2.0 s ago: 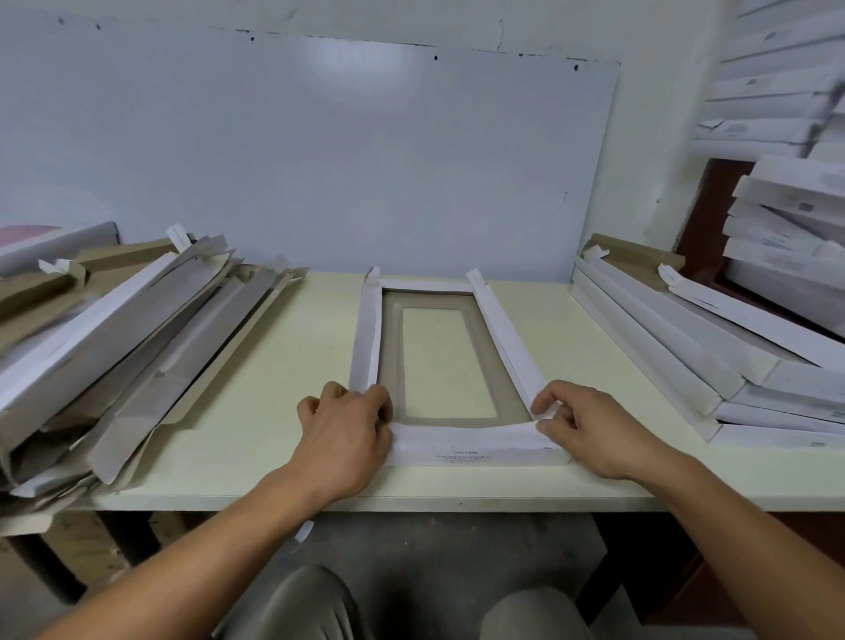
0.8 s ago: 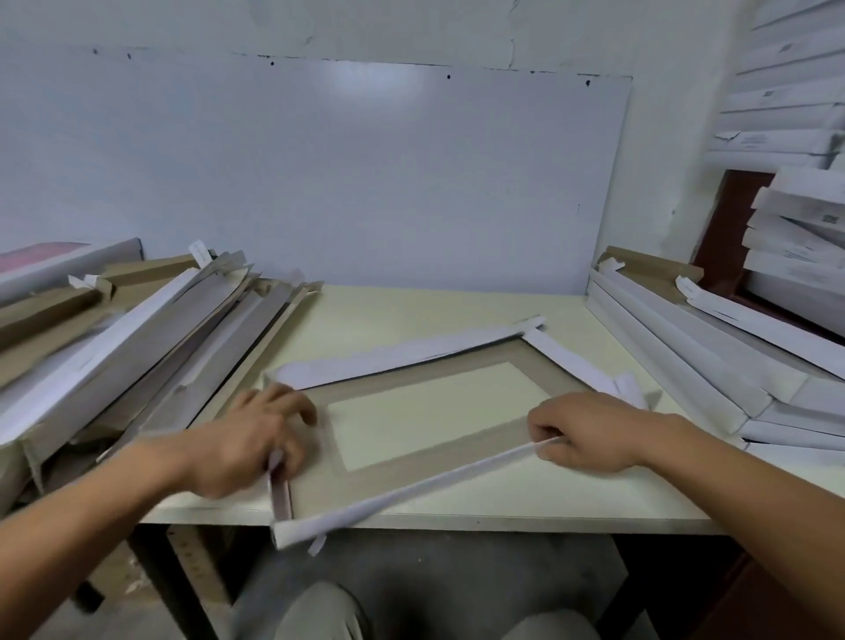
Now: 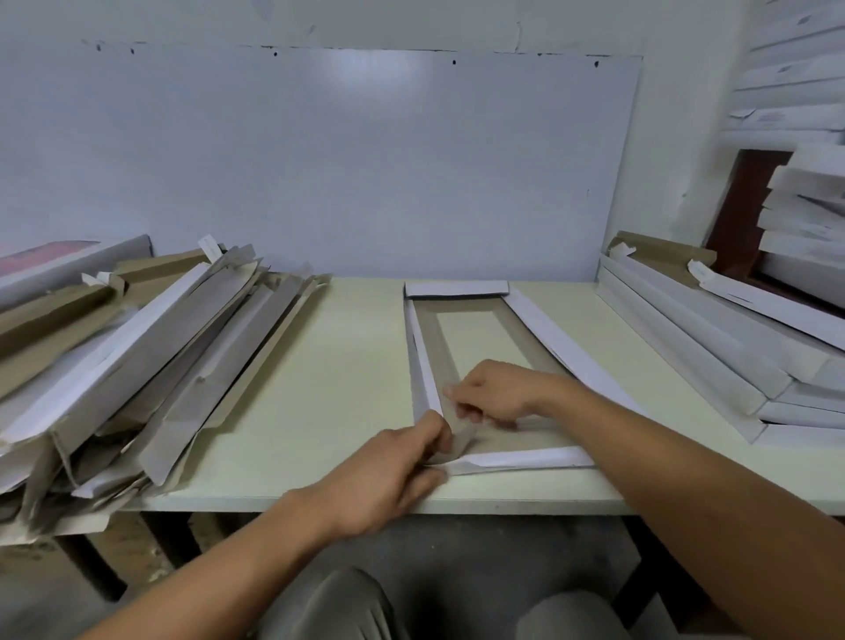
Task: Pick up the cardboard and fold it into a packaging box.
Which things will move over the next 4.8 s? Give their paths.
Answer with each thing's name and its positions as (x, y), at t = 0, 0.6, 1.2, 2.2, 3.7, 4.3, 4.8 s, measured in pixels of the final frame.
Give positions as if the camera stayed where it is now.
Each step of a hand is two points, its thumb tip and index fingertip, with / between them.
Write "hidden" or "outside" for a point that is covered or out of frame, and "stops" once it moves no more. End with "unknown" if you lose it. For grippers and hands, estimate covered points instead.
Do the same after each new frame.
white cardboard box with window: (488, 354) (509, 370) (517, 374) (528, 367) (528, 375) (516, 369) (521, 368)
left hand: (444, 469)/(439, 457) (422, 476)/(438, 467) (451, 448)/(459, 441) (487, 470)/(514, 449) (439, 498)/(508, 490) (450, 429)/(451, 431) (452, 489)/(482, 462)
right hand: (441, 384)/(463, 417) (515, 495)/(521, 472) (555, 518)/(548, 510) (655, 438)/(682, 436) (655, 446)/(624, 450) (618, 445)/(625, 444) (634, 452)/(633, 459)

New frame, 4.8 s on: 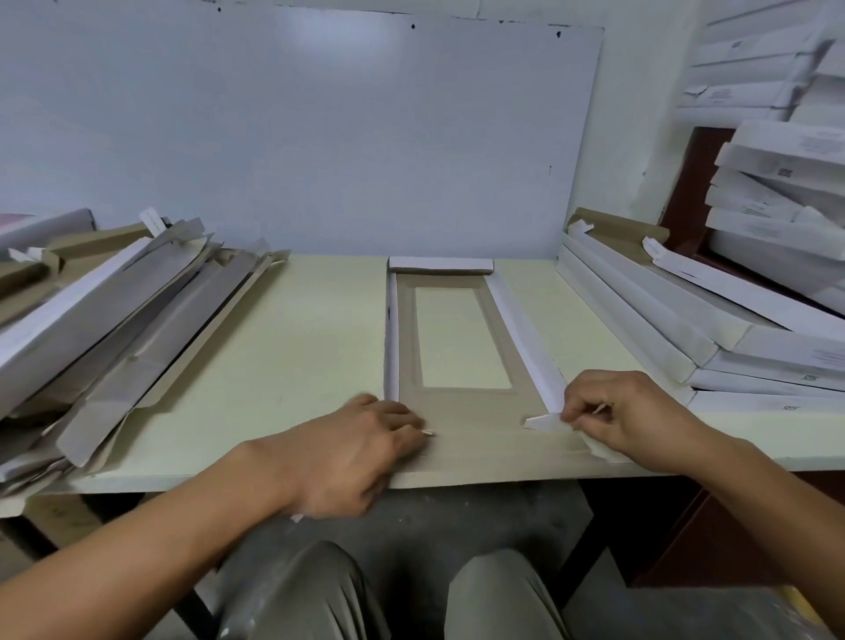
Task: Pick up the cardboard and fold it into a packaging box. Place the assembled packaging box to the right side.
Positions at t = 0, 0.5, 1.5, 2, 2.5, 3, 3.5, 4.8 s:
white cardboard box with window: (459, 340) (458, 337) (455, 337) (501, 329) (690, 227) (678, 240) (660, 259) (660, 259)
white cardboard box with window: (57, 290) (57, 290) (57, 290) (57, 290) (57, 290) (57, 290) outside outside
left hand: (389, 460)/(422, 434) (417, 410)/(402, 420) (435, 422)/(406, 429) (439, 398)/(432, 371) (427, 407)/(415, 419) (414, 411)/(410, 391) (67, 248)/(12, 231) (73, 319)/(54, 343)
right hand: (571, 420)/(568, 427) (577, 444)/(570, 431) (530, 418)/(527, 420) (596, 369)/(569, 365) (773, 295)/(773, 283) unknown

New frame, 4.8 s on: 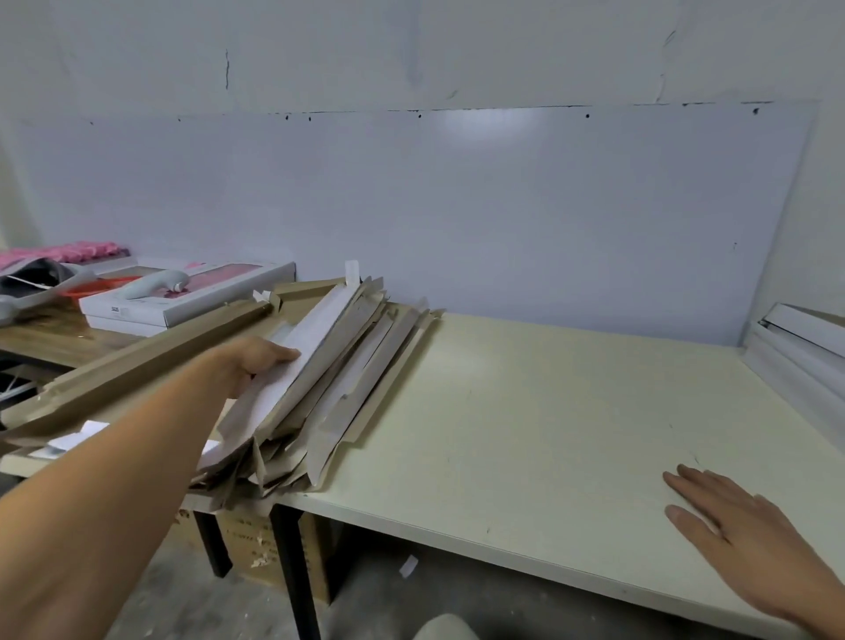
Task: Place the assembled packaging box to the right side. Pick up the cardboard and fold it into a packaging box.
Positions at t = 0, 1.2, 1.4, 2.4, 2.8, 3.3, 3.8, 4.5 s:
white cardboard box with window: (218, 369) (648, 457) (683, 481) (673, 468) (671, 477) (651, 476) (652, 479) (648, 445)
left hand: (300, 356)/(282, 373) (478, 564)/(517, 527) (493, 476)/(470, 471) (464, 525)/(469, 458) (458, 468)/(436, 479) (566, 516)/(559, 467) (492, 482)/(473, 424) outside/(606, 592)
right hand: (679, 508)/(665, 469) (722, 567)/(713, 556) (750, 547)/(730, 555) (749, 555)/(735, 496) (714, 557)/(685, 540) (600, 505)/(586, 463) (758, 552)/(746, 534) (517, 465)/(520, 486)

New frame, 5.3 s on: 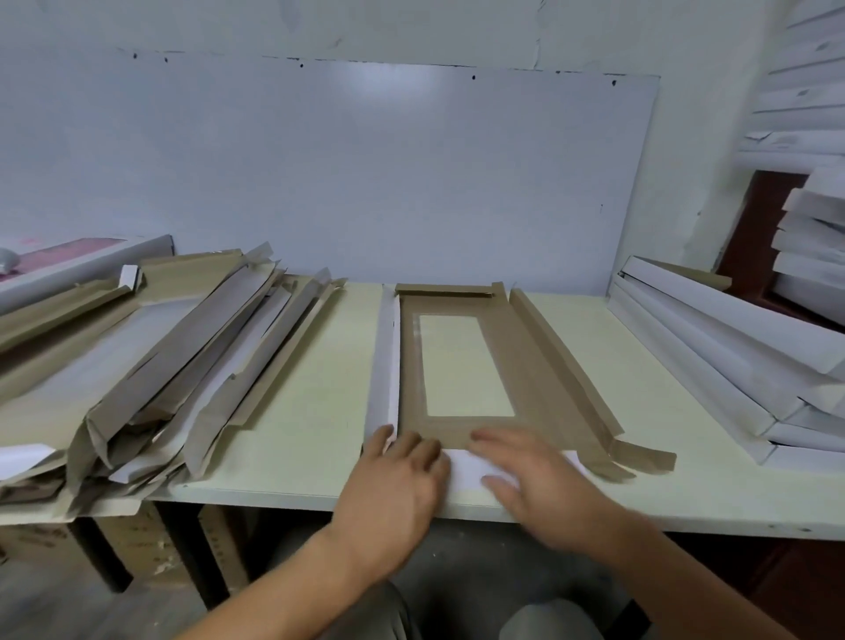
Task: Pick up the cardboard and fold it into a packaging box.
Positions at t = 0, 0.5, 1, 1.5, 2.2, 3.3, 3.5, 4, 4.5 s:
white cardboard box with window: (463, 367) (464, 370) (465, 369) (467, 369) (458, 381) (456, 372) (462, 383) (463, 385) (477, 392)
left hand: (420, 487)/(429, 477) (428, 482)/(400, 475) (447, 459)/(436, 417) (463, 473)/(499, 436) (426, 426)/(440, 392) (315, 398)/(332, 395) (332, 400)/(347, 384) (376, 410)/(363, 376) (470, 481)/(475, 399)
right hand: (478, 476)/(461, 437) (509, 491)/(503, 445) (462, 440)/(455, 407) (539, 414)/(518, 417) (467, 436)/(457, 427) (540, 436)/(538, 442) (543, 414)/(530, 424) (543, 429)/(545, 396) (568, 474)/(598, 478)

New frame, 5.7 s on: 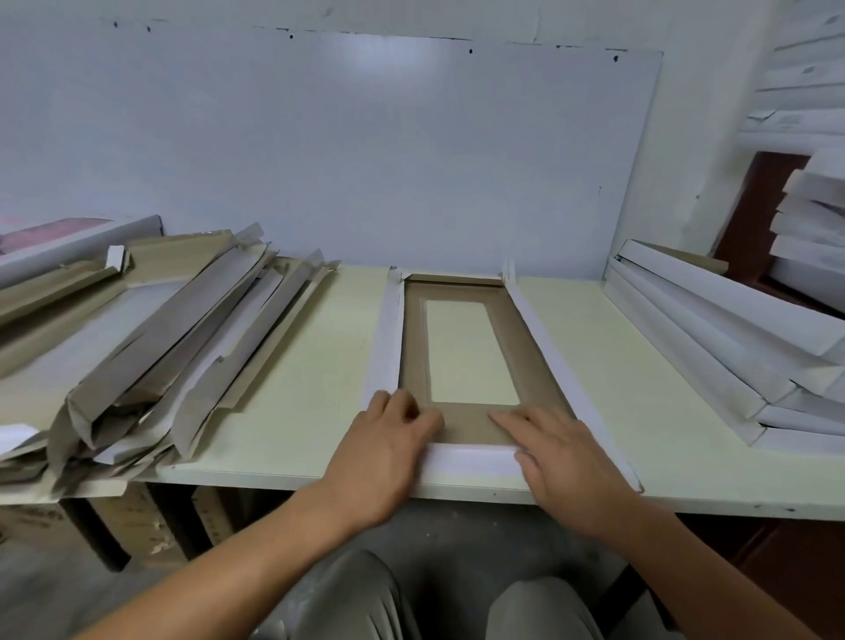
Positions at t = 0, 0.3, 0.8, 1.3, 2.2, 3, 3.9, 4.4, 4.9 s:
white cardboard box with window: (469, 354) (470, 354) (469, 362) (467, 358) (472, 365) (480, 372) (489, 368) stops
left hand: (418, 442)/(435, 425) (443, 462)/(428, 455) (402, 433)/(406, 437) (454, 518)/(417, 418) (358, 480)/(387, 448) (366, 455)/(355, 472) (419, 452)/(414, 459) (420, 444)/(412, 460) (420, 451)/(439, 437)
right hand: (518, 446)/(492, 407) (493, 472)/(481, 428) (525, 446)/(517, 459) (474, 464)/(477, 409) (420, 479)/(422, 446) (469, 612)/(426, 544) (600, 460)/(609, 445) (669, 508)/(614, 485) (582, 456)/(610, 484)

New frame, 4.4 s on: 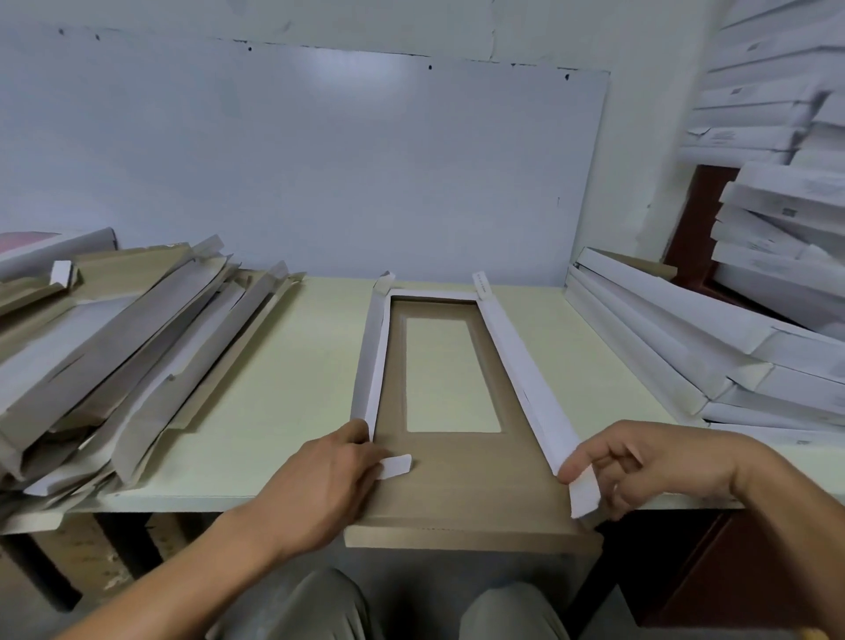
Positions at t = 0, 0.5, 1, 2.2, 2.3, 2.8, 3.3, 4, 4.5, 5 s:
white cardboard box with window: (448, 375) (443, 374) (453, 377) (447, 372) (445, 375) (440, 381) (418, 402) (425, 369) (436, 366) (438, 368)
left hand: (380, 456)/(372, 473) (379, 463)/(398, 449) (399, 463)/(384, 473) (388, 424)/(369, 441) (391, 429)/(387, 435) (441, 488)/(450, 478) (273, 488)/(295, 486) (429, 506)/(459, 458) (362, 483)/(383, 457) (366, 449)/(369, 457)
right hand: (619, 506)/(570, 487) (539, 460)/(566, 486) (553, 466)/(555, 458) (535, 430)/(566, 444) (531, 441)/(529, 440) (482, 483)/(513, 491) (523, 430)/(502, 419) (376, 396)/(376, 395) (455, 488)/(461, 461) (483, 525)/(474, 521)

